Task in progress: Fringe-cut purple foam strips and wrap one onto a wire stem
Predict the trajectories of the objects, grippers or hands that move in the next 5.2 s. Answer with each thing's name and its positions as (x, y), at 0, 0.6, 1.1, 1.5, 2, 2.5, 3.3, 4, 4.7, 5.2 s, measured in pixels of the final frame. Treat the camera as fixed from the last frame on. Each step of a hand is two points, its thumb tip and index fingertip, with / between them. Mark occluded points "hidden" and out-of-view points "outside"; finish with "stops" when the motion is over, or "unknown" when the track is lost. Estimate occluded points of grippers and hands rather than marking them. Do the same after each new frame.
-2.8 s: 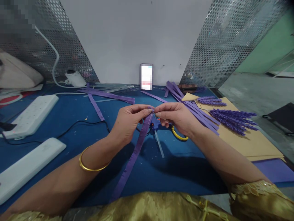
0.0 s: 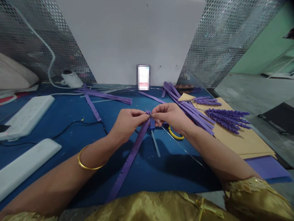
thin wire stem: (180, 146) (178, 143) (180, 140) (184, 145) hidden hidden hidden (170, 129) (171, 134) (163, 124)
left hand: (152, 115)/(151, 119) (151, 111)/(149, 113) (151, 109)/(150, 113) (151, 112)/(149, 117) (151, 113)/(147, 119) (150, 112)/(146, 120) (151, 114)/(151, 117) (150, 114)/(150, 117) (151, 113)/(151, 114) (150, 113)/(150, 113)

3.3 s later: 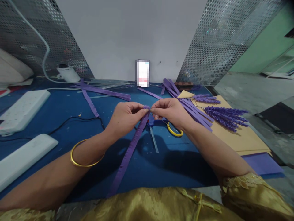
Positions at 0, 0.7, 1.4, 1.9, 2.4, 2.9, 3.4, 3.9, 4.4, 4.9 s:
thin wire stem: hidden (168, 126) (169, 130) (162, 120) (167, 128) (172, 135) (177, 142) (175, 145) (167, 144) (157, 148)
left hand: (150, 110)/(150, 113) (149, 110)/(148, 113) (150, 109)/(149, 110) (149, 109)/(149, 108) (150, 108)/(149, 113) (150, 110)/(145, 117) (147, 106)/(144, 114) (148, 108)/(146, 117) stops
right hand: (149, 111)/(151, 114) (148, 112)/(151, 113) (150, 109)/(153, 111) (149, 108)/(153, 111) (151, 109)/(154, 110) (154, 111)/(152, 114) (154, 113)/(144, 113) (148, 108)/(152, 111) stops

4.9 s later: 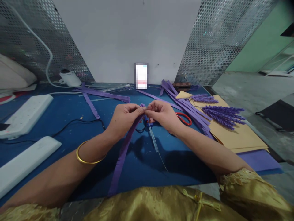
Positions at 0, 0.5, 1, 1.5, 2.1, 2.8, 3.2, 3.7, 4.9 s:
fringed purple foam strip: (124, 149) (123, 156) (121, 167) (124, 168) (124, 170) (126, 173) (127, 174) (123, 171) (120, 174)
thin wire stem: (156, 146) (166, 150) (166, 168) (167, 161) (168, 161) (171, 161) (170, 162) (168, 158) (167, 164)
left hand: (149, 108)/(146, 116) (146, 104)/(145, 112) (143, 110)/(145, 121) (148, 123)/(148, 126) (146, 121)/(146, 128) (148, 124)/(146, 131) (150, 129)/(147, 130) (146, 124)/(143, 128) (149, 127)/(146, 134)
right hand: (143, 112)/(149, 112) (143, 118)/(146, 122) (146, 129)/(150, 133) (147, 134)/(149, 137) (148, 135)/(150, 138) (147, 135)/(150, 138) (150, 137)/(152, 141) (148, 130)/(151, 135) (147, 132)/(151, 140)

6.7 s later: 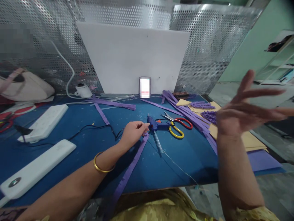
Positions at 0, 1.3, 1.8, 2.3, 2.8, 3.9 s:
fringed purple foam strip: (131, 167) (133, 166) (133, 168) (137, 157) (133, 152) (136, 157)
thin wire stem: (172, 160) (174, 156) (174, 160) (188, 157) (162, 121) (147, 134)
blue hot glue gun: (157, 125) (157, 125) (154, 125) (171, 113) (213, 100) (159, 130)
left hand: (151, 123)/(148, 132) (151, 129)/(147, 134) (152, 132)/(147, 136) (149, 125)/(146, 129) (137, 112)/(135, 116) (145, 116)/(143, 121)
right hand: (250, 123)/(256, 128) (158, 140)/(158, 143) (163, 128)/(155, 122) (166, 117)/(165, 117) (209, 100)/(202, 102) (158, 139)/(161, 138)

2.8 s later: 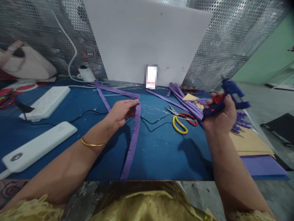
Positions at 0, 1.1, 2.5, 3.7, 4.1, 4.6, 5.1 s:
thin wire stem: (168, 113) (151, 125) (150, 126) (156, 116) stops
blue hot glue gun: (231, 94) (166, 123) (165, 123) (164, 125) (164, 126) (163, 127) (162, 128)
left hand: (142, 101)/(139, 104) (150, 106)/(148, 111) (150, 107)/(147, 112) (149, 106)/(147, 110) stops
right hand: (225, 94)/(216, 97) (162, 131)/(165, 131) (161, 131)/(168, 133) (161, 132)/(169, 135) (161, 133)/(169, 136) (160, 134)/(166, 136) (160, 135)/(166, 136)

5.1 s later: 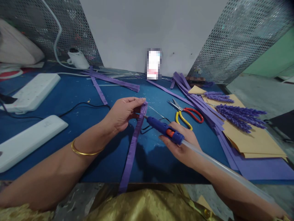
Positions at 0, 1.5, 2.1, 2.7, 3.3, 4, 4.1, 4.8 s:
fringed purple foam strip: (133, 147) (129, 155) stops
blue hot glue gun: (165, 130) (181, 117) (179, 121) (178, 121) (179, 121) (176, 124) stops
left hand: (149, 100)/(146, 104) (148, 96)/(150, 105) (150, 105)/(147, 108) (152, 100)/(146, 110) (147, 93)/(142, 106) (147, 110)/(146, 112) (147, 111)/(146, 113) (135, 89)/(131, 93)
right hand: (162, 135)/(169, 137) (176, 123)/(169, 130) (174, 127)/(167, 128) (172, 127)/(166, 128) (174, 128)/(167, 129) (170, 131)/(166, 135) stops

